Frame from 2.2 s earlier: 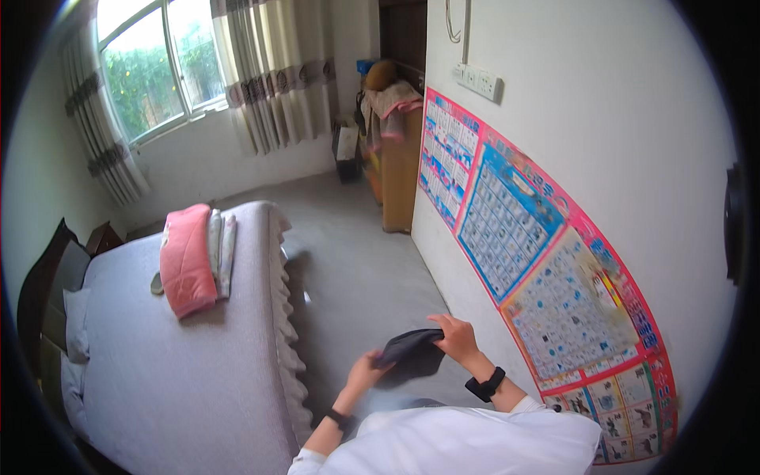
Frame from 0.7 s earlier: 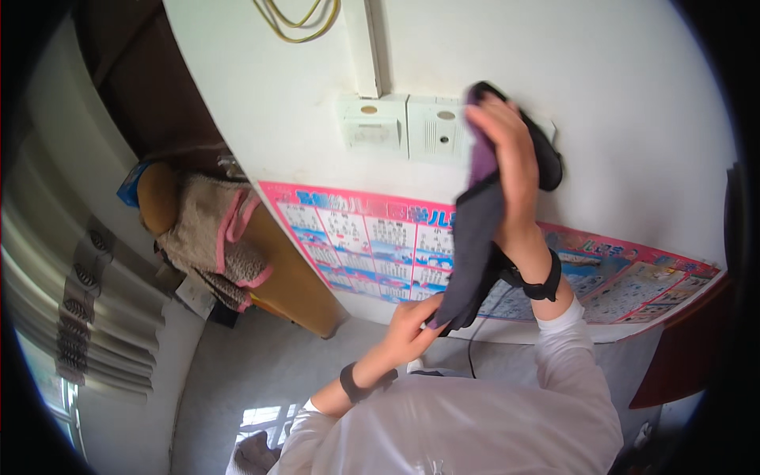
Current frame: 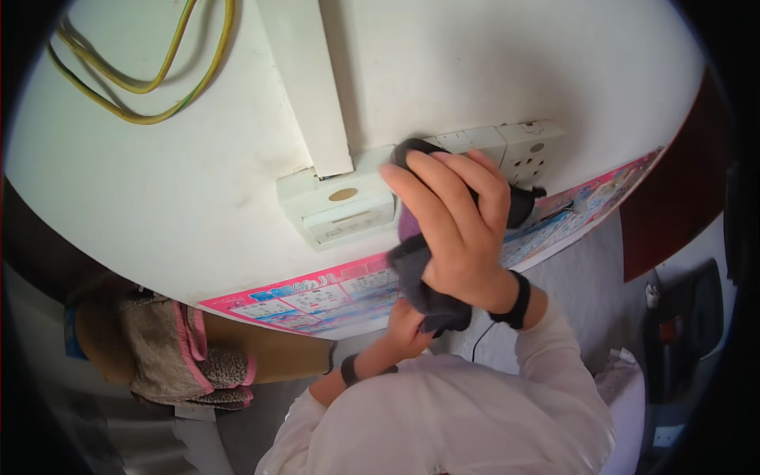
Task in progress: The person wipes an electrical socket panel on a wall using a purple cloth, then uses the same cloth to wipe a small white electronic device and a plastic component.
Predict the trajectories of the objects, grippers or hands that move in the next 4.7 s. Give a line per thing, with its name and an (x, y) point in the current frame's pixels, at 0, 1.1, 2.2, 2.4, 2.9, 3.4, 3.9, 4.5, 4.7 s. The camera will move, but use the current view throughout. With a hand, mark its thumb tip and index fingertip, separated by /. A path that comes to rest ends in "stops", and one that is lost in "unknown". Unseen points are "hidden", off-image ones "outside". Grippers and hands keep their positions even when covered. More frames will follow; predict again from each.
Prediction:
purple and gray cleaning cloth: (413, 252) (427, 242) (460, 236) (489, 228) (470, 230) (505, 215) (498, 223) (539, 227) (511, 213)
left hand: (438, 315)/(446, 300) (418, 298)/(421, 289) (436, 295)/(446, 280) (433, 295)/(443, 277) (434, 288)/(439, 280) (432, 294)/(436, 276) (453, 302)/(457, 294) (444, 294)/(456, 267) (446, 279)/(453, 260)
right hand: (421, 205)/(399, 167) (448, 198)/(450, 153) (492, 189)/(488, 145) (510, 179)/(513, 138) (506, 184)/(503, 147) (541, 171)/(543, 134) (528, 172)/(527, 136) (566, 180)/(590, 135) (544, 167)/(544, 126)

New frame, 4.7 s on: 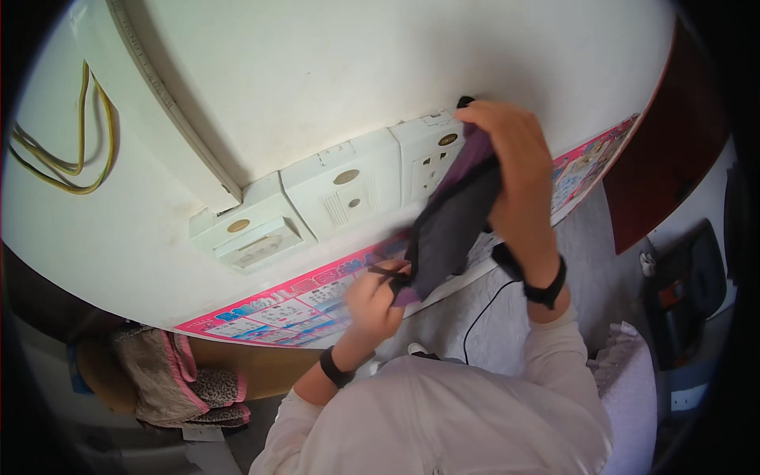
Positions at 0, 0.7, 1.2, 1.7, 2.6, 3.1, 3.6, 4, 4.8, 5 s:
purple and gray cleaning cloth: (458, 211) (477, 221) (376, 252) (401, 249) (373, 266) (371, 256) (385, 257) (381, 254) (381, 244) (385, 237)
left hand: (405, 285)/(409, 265) (437, 309)/(429, 293) (418, 302)/(389, 282) (403, 297)/(392, 266) (386, 327)/(380, 301) (380, 324)/(378, 301) (393, 327)/(387, 299) (395, 316)/(386, 287) (389, 304)/(386, 277) (392, 299)/(388, 269)
right hand: (486, 158)/(475, 113) (496, 151)/(486, 114) (366, 219)/(338, 172) (403, 198)/(376, 155) (343, 237)/(316, 202) (346, 209)/(320, 181) (363, 225)/(338, 195) (362, 207)/(329, 189) (352, 191)/(333, 173) (361, 191)/(343, 173)

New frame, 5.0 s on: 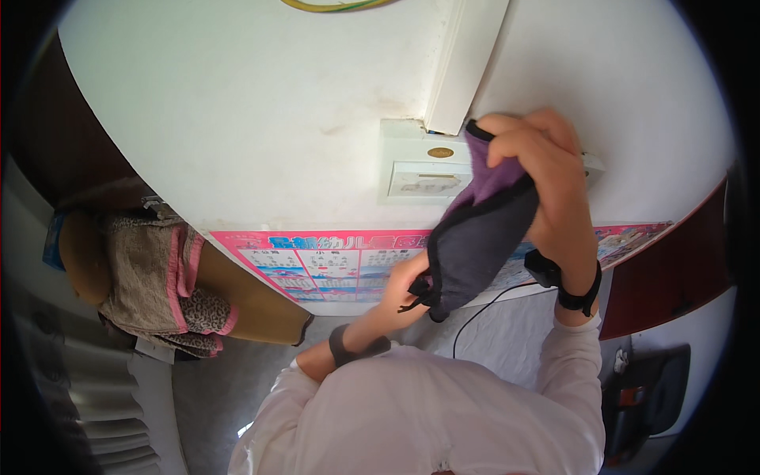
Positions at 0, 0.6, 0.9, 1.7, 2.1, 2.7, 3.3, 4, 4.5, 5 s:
purple and gray cleaning cloth: (481, 226) (479, 223) (471, 230) (484, 245) (478, 231) (489, 233) (486, 234) (486, 231) (497, 252) (515, 265)
left hand: (441, 285)/(448, 258) (447, 288)/(454, 260) (439, 289)/(446, 262) (437, 293)/(448, 272) (432, 292)/(441, 262) (440, 295)/(448, 279) (438, 295)/(439, 279) (441, 299)/(450, 271) (451, 312)/(466, 283) (459, 321)/(467, 298)
right hand: (507, 178)/(508, 157) (509, 173)/(506, 150) (495, 185)/(486, 154) (501, 217)/(498, 183) (484, 195)/(479, 157) (507, 200)/(501, 168) (507, 196)/(499, 164) (505, 190)/(500, 161) (520, 228)/(522, 194) (535, 239)/(545, 228)

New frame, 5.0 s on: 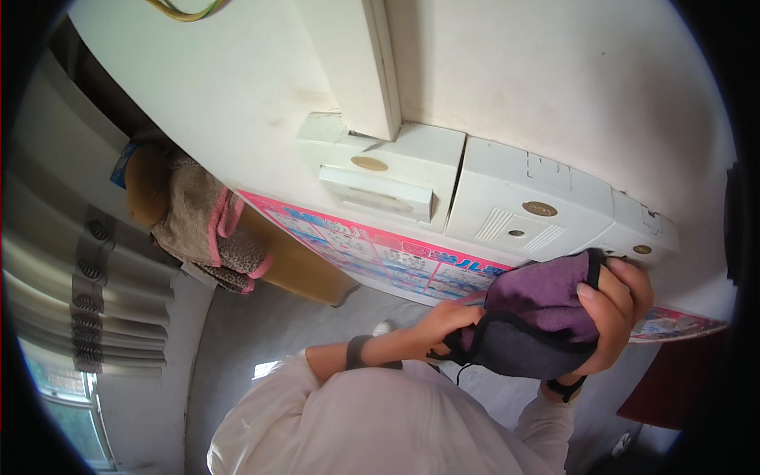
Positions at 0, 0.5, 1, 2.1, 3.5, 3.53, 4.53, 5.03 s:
purple and gray cleaning cloth: (537, 315) (523, 288) (503, 297) (407, 246) (363, 266) (360, 264) (354, 272) (405, 223)
left hand: (466, 345)/(484, 325) (359, 308)/(396, 270) (302, 218)/(308, 196) (412, 303)/(432, 248) (337, 264)/(338, 227) (331, 255)/(328, 220) (300, 246)/(297, 212) (366, 245)/(381, 158)
right hand: (556, 301)/(573, 291) (539, 255)/(561, 220) (506, 286)/(539, 227) (406, 204)/(408, 128) (428, 274)/(434, 228) (437, 277)/(440, 237) (457, 336)/(454, 307) (465, 354)/(478, 333)

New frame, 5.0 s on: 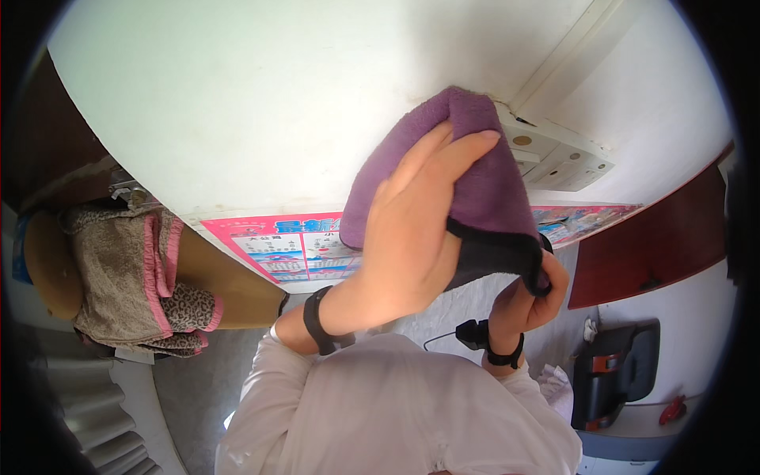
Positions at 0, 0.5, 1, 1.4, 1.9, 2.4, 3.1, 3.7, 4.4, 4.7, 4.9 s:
purple and gray cleaning cloth: (463, 196) (457, 216) (475, 215) (475, 213) (471, 202) (477, 201) (459, 200) (442, 188) (432, 193) (452, 212) (433, 191)
left hand: (432, 226)/(474, 145) (418, 228)/(463, 159) (430, 215)/(478, 166) (433, 199)/(474, 159) (423, 177)/(472, 142) (422, 169)/(482, 136) (381, 196)/(434, 154) (377, 219)/(437, 177) (401, 222)/(427, 183) (404, 228)/(421, 190) (407, 222)/(427, 185)
right hand: (530, 271)/(532, 254) (521, 279)/(523, 262) (527, 280)/(540, 251) (528, 272)/(540, 242) (516, 254)/(522, 232) (514, 251)/(521, 233) (494, 220)/(511, 187) (471, 201)/(488, 167) (464, 206)/(470, 171) (489, 209)/(500, 172) (467, 208)/(473, 163)

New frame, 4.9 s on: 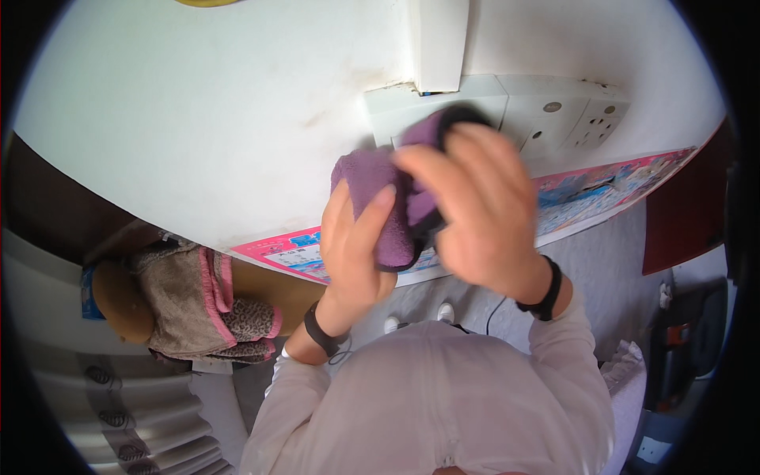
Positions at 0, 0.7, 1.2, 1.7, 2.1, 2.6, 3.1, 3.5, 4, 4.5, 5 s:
purple and gray cleaning cloth: (400, 190) (414, 199) (412, 196) (411, 187) (427, 190) (426, 179) (434, 188) (429, 194) (431, 181) (414, 183) (424, 185)
left hand: (394, 223)/(387, 187) (385, 233)/(397, 194) (404, 230)/(408, 194) (414, 227)/(414, 187) (419, 227)/(432, 187) (426, 225)/(432, 181) (408, 232)/(424, 186) (414, 233)/(427, 189) (430, 220)/(435, 179) (431, 230)/(423, 183) (432, 232)/(430, 189)
right hand: (446, 198)/(426, 152) (427, 205)/(410, 178) (425, 208)/(406, 178) (426, 202)/(406, 167) (450, 207)/(440, 168) (452, 210)/(446, 172) (461, 210)/(455, 168) (452, 211)/(447, 178) (448, 209)/(449, 171) (435, 217)/(431, 174) (443, 209)/(446, 170)

